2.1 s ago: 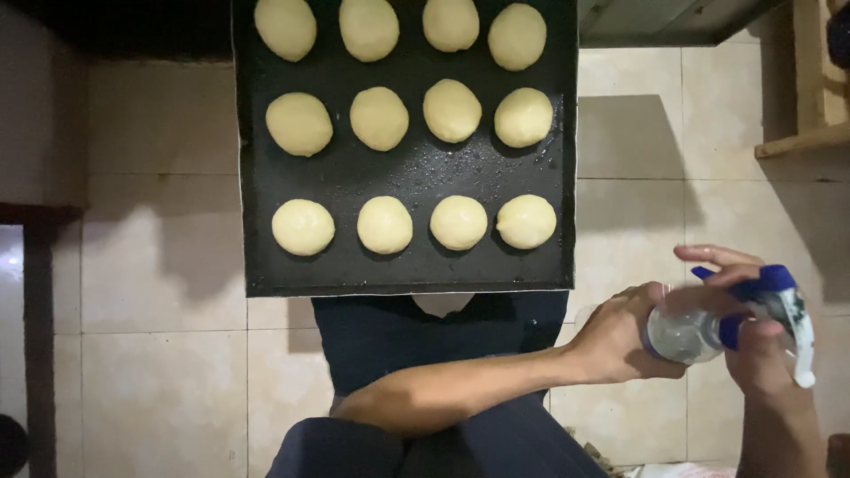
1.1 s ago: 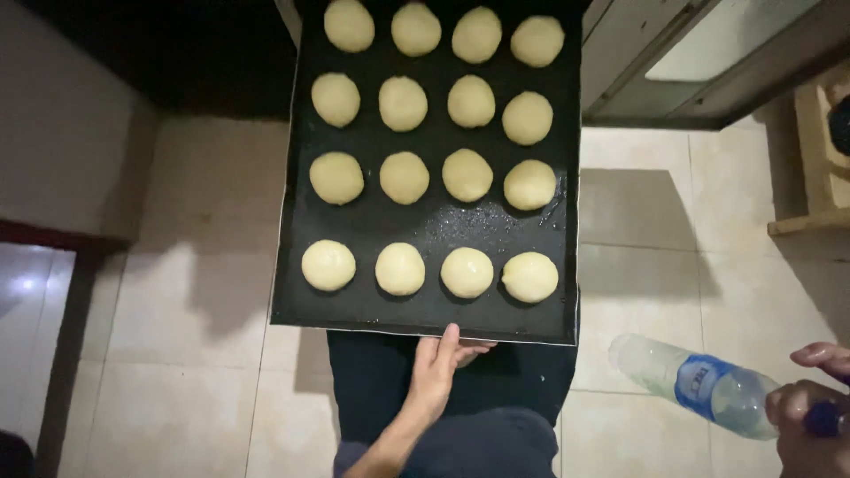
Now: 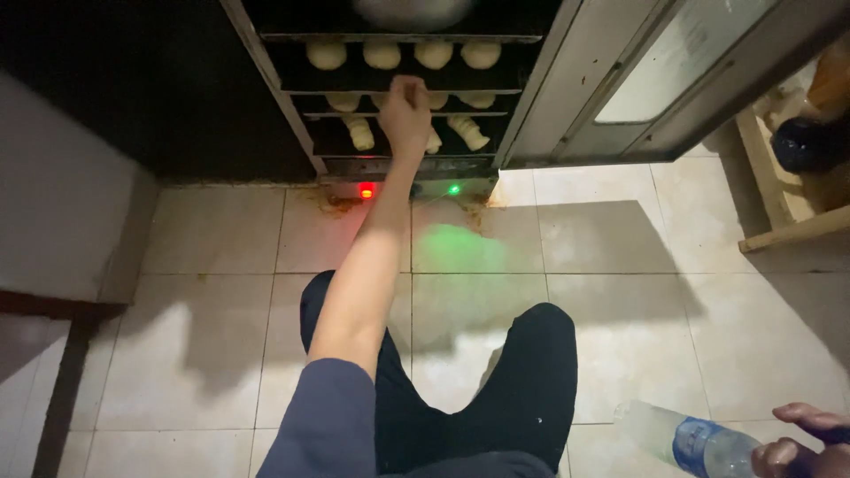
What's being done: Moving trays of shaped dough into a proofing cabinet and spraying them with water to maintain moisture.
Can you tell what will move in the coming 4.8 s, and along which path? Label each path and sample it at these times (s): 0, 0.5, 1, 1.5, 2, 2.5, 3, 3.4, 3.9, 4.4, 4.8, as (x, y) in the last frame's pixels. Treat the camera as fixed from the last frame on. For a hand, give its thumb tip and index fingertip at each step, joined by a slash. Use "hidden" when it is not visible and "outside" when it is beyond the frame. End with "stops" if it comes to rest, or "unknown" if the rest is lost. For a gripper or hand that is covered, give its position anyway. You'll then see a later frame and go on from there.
clear spray bottle with blue nozzle: (715, 449) (697, 433) (680, 417) (668, 404) (651, 333) (554, 199) (612, 177) (582, 204) (579, 228) (596, 284) (601, 289)
black tray with ring pan of green and cream dough: (409, 13) outside (419, 14) (412, 53) stops
left hand: (419, 87)/(423, 85) (403, 50)/(389, 32) (408, 101)/(390, 98) (406, 164)/(384, 167) (610, 396)/(611, 299) (585, 248)/(540, 211) (626, 235)/(583, 197) (605, 250)/(558, 211) (588, 275)/(548, 230) (588, 324)/(574, 264) (595, 335)/(581, 271)

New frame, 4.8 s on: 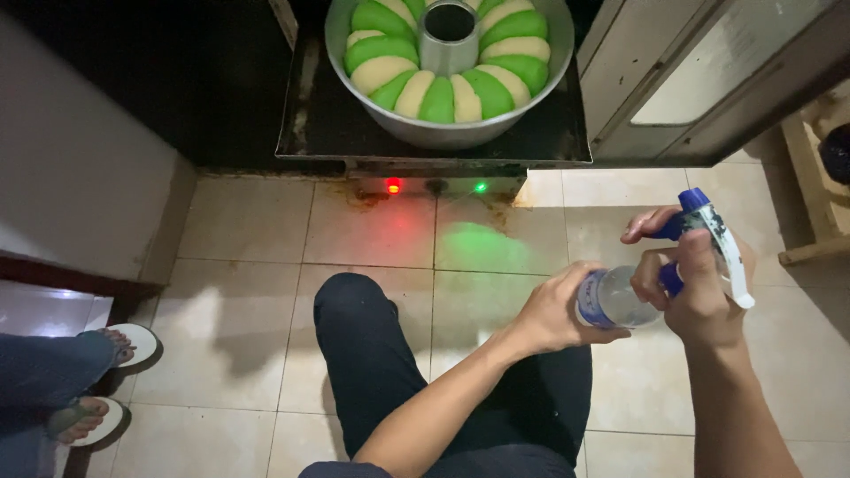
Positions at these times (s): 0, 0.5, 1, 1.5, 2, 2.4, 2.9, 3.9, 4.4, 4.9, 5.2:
clear spray bottle with blue nozzle: (631, 292) (648, 300) (680, 327) (657, 352) (677, 378) (691, 390) (676, 376) (669, 376) (674, 375) (669, 364) (662, 360)
black tray with ring pan of green and cream dough: (446, 53) (446, 53) (445, 61) (457, 20) outside (462, 5) stops
left hand: (622, 338)/(610, 274) (585, 310)/(576, 251) (432, 167)/(442, 181) (440, 78)/(443, 118) (446, 30)/(445, 52) outside (420, 8)/(426, 2) outside/(393, 8) (417, 12)/(395, 14) (401, 6)/(391, 19) outside
right hand: (686, 237)/(644, 226) (729, 238)/(679, 235) (728, 292)/(738, 267) (706, 323)/(721, 302) (734, 359)/(747, 334) (756, 365)/(756, 347) (765, 335)/(733, 329) (768, 322)/(721, 326) (772, 317)/(723, 326) (758, 308)/(715, 315) (744, 304)/(704, 309)

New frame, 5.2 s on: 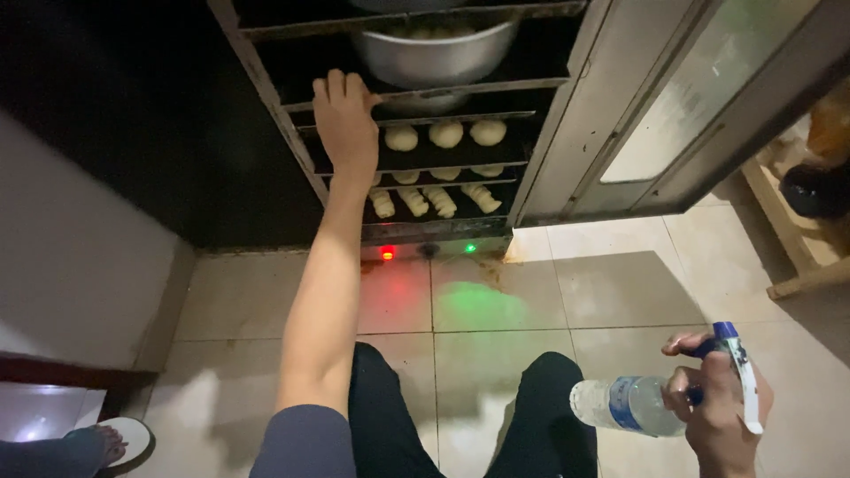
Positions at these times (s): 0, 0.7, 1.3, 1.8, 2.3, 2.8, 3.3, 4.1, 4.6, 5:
clear spray bottle with blue nozzle: (652, 405) (628, 382) (782, 257) hidden hidden hidden hidden hidden hidden hidden
black tray with round pan of pale dough: (433, 53) (427, 22) outside stops
left hand: (359, 92)/(359, 95) (373, 66)/(358, 66) outside outside (335, 86)/(348, 101) (357, 109)/(372, 131) (372, 106)/(405, 130) (359, 62)/(405, 88) outside unknown
right hand: (714, 342)/(683, 349) (696, 332)/(670, 338) outside/(817, 239) unknown

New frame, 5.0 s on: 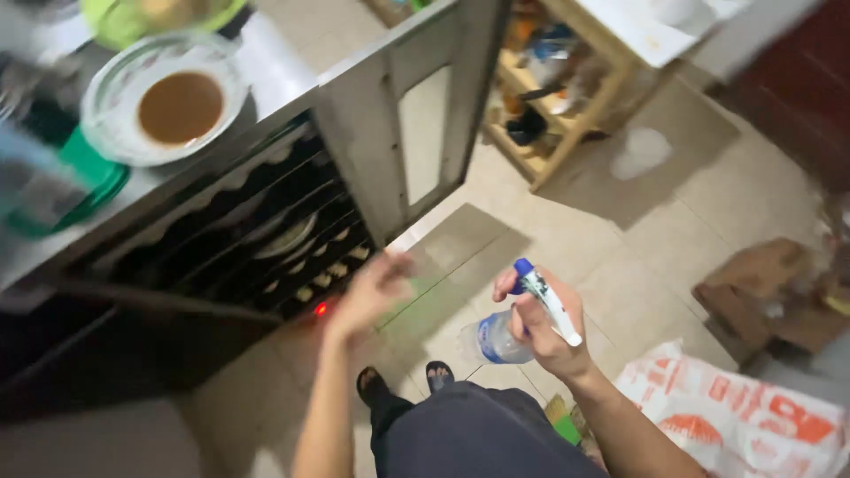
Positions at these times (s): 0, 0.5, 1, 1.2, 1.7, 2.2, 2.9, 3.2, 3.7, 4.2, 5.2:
clear spray bottle with blue nozzle: (509, 333) (569, 286) (575, 145) (612, 84) outside outside outside stops
white margarine tub with blue-handled utensil: (677, 11) (677, 11) (677, 11) (677, 11) (677, 11) (677, 11) (674, 7) outside outside outside outside
left hand: (407, 289)/(409, 259) (570, 322)/(561, 282) (577, 180)/(569, 149) (609, 131)/(603, 92) outside outside outside outside outside outside outside
right hand: (523, 300)/(506, 304) (571, 249)/(564, 243) (569, 137)/(570, 120) (605, 72)/(613, 58) outside outside outside outside outside outside outside

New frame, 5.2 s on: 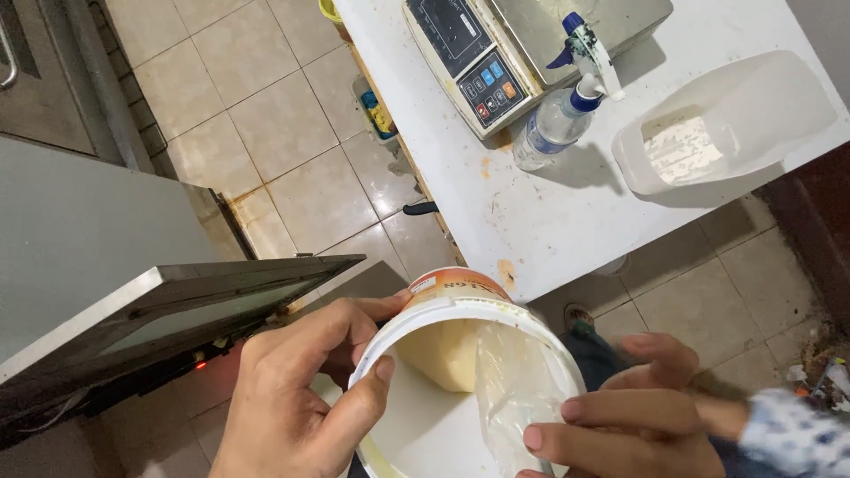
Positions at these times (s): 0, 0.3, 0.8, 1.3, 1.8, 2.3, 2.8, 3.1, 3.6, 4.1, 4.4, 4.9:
white margarine tub with blue-handled utensil: (465, 385) (458, 383) (449, 379) (488, 381) (516, 389) (514, 372) (506, 366) (503, 370) (526, 369) (593, 243) (597, 218) (579, 229)
left hand: (379, 362)/(361, 378) (368, 365)/(359, 378) (372, 351)/(351, 358) (407, 348)/(386, 351) (435, 351)/(415, 352) (436, 335)/(416, 336) (425, 334)/(404, 336) (420, 336)/(401, 337) (439, 326)/(418, 326) (548, 229)/(532, 229) (568, 215)/(554, 206) (406, 312)/(408, 303)
right hand: (542, 456)/(533, 461) (523, 460)/(517, 475) (511, 460)/(522, 467) (533, 471)/(536, 476) (562, 471)/outside (571, 463)/outside (564, 457)/outside (554, 464)/outside (541, 473)/(544, 425) (635, 330)/(638, 310) (583, 320)/(583, 304) (485, 292)/(477, 279)

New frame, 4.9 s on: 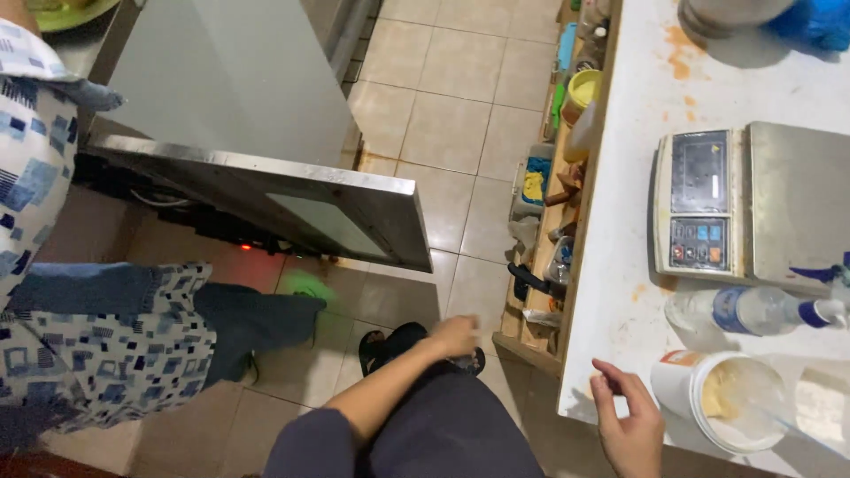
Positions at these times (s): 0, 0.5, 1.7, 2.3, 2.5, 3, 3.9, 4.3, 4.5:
metal tray with square pans of green and cream buns: hidden hidden hidden hidden hidden hidden (34, 162) outside outside
left hand: (470, 340)/(473, 335) (370, 365)/(368, 371) (321, 468)/(327, 461) (228, 259)/(225, 250) (150, 195)/(162, 187) (25, 152)/(54, 148) (30, 203)/(46, 193) outside/(0, 260) outside
right hand: (596, 380)/(593, 365) (529, 354)/(523, 339) (344, 338)/(344, 320) (271, 275)/(279, 266) (244, 266)/(251, 258) (145, 290)/(164, 286) (128, 227)/(143, 212) (95, 216)/(111, 199) (92, 215)/(113, 199)

